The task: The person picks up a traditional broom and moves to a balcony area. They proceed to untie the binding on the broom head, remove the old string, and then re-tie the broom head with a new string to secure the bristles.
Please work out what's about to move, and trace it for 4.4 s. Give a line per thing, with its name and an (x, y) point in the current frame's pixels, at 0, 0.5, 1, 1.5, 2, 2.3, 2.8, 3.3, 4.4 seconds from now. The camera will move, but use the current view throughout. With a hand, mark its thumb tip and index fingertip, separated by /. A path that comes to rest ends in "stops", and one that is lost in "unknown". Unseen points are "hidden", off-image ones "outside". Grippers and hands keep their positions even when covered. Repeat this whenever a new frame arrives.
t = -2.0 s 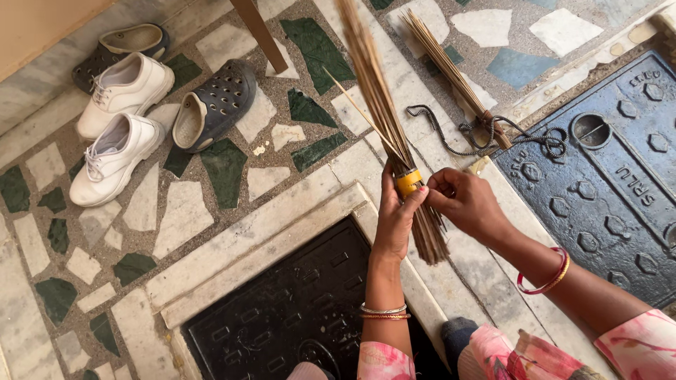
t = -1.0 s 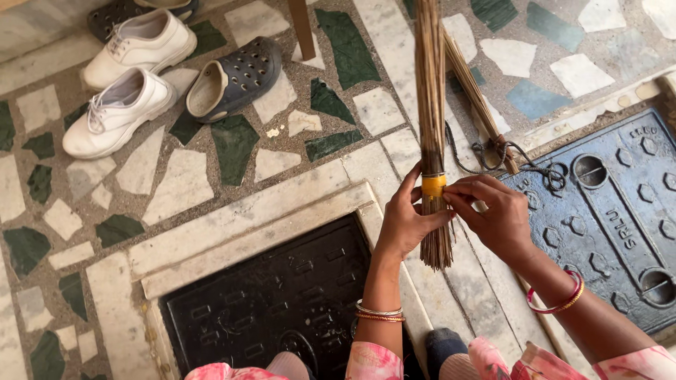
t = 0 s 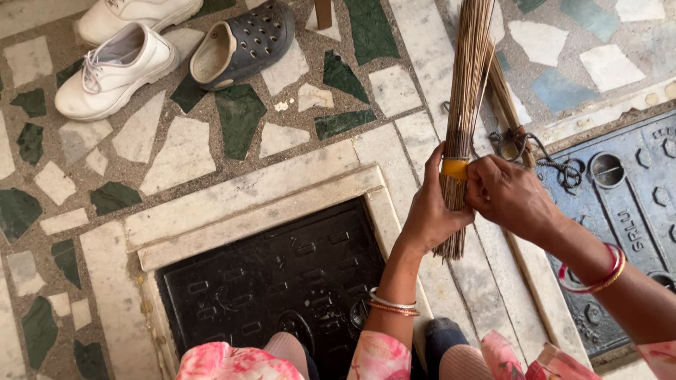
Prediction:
stick broom with yellow band: (463, 114) (447, 123) (461, 122) (471, 109) (479, 114) (481, 116) (466, 113) (460, 102) (455, 110)
left hand: (475, 212)/(443, 143) (465, 214)/(438, 151) (469, 219)/(445, 151) (483, 214)/(449, 143) (477, 217)/(456, 144) (479, 208)/(461, 144) (459, 200)/(468, 157) (460, 194)/(469, 159) (458, 165)/(464, 167)
right hand: (469, 186)/(477, 177) (522, 166)/(517, 160) (472, 191)/(473, 183) (486, 188)/(484, 178) (478, 174)/(481, 182) (498, 141)/(489, 144) (487, 162)/(480, 151) (480, 168)/(473, 169) (473, 175)/(467, 176)

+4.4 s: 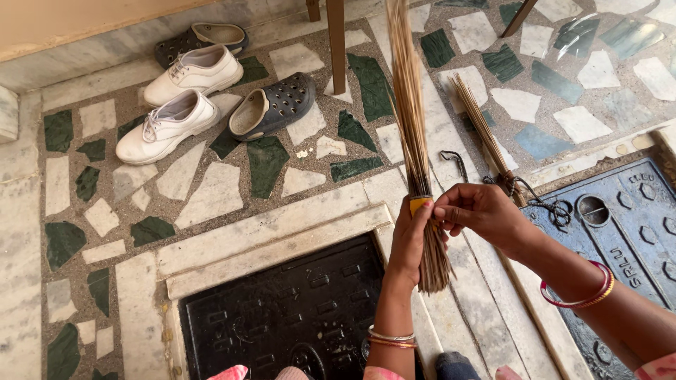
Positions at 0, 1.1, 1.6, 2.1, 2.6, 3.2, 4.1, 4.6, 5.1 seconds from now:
stick broom with yellow band: (414, 156) (409, 206) (409, 206) (409, 206) (409, 206) (409, 206) (409, 206) (374, 166) (381, 141)
left hand: (426, 203)/(434, 205) (451, 138)/(445, 126) (444, 136)/(463, 130) (445, 155)/(439, 136) (447, 157)/(442, 145) (441, 160)/(454, 165) (382, 184)/(384, 184) (403, 207)/(386, 211) (390, 194)/(405, 196)
right hand: (441, 211)/(437, 213) (456, 130)/(455, 134) (473, 140)/(469, 145) (446, 151)/(445, 153) (448, 160)/(449, 159) (452, 170)/(453, 169) (425, 196)/(427, 206) (395, 228)/(405, 225) (406, 215)/(419, 208)

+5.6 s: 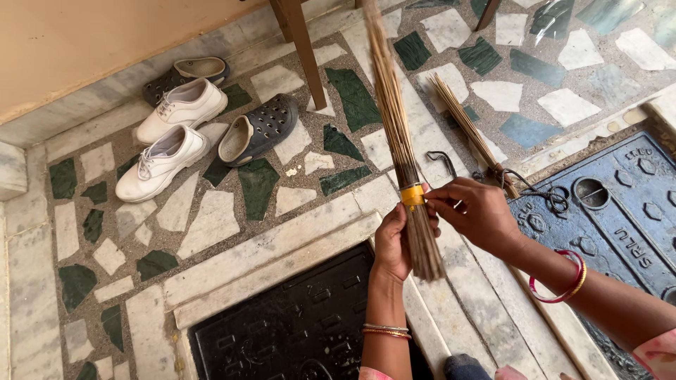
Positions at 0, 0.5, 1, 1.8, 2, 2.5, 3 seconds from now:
stick broom with yellow band: (401, 151) (400, 156) (403, 157) (377, 158) (374, 152) (382, 156) (361, 164)
left hand: (398, 202)/(424, 189) (396, 198)/(425, 205) (398, 201)/(415, 203) (375, 200)/(402, 184) (370, 198)/(399, 183) (389, 199)/(409, 184) (402, 186)/(411, 192)
right hand: (432, 206)/(430, 194) (425, 208)/(430, 202) (422, 208)/(426, 202) (415, 212)/(411, 203) (412, 215)/(411, 207) (418, 218)/(422, 212) (409, 211)/(407, 194)

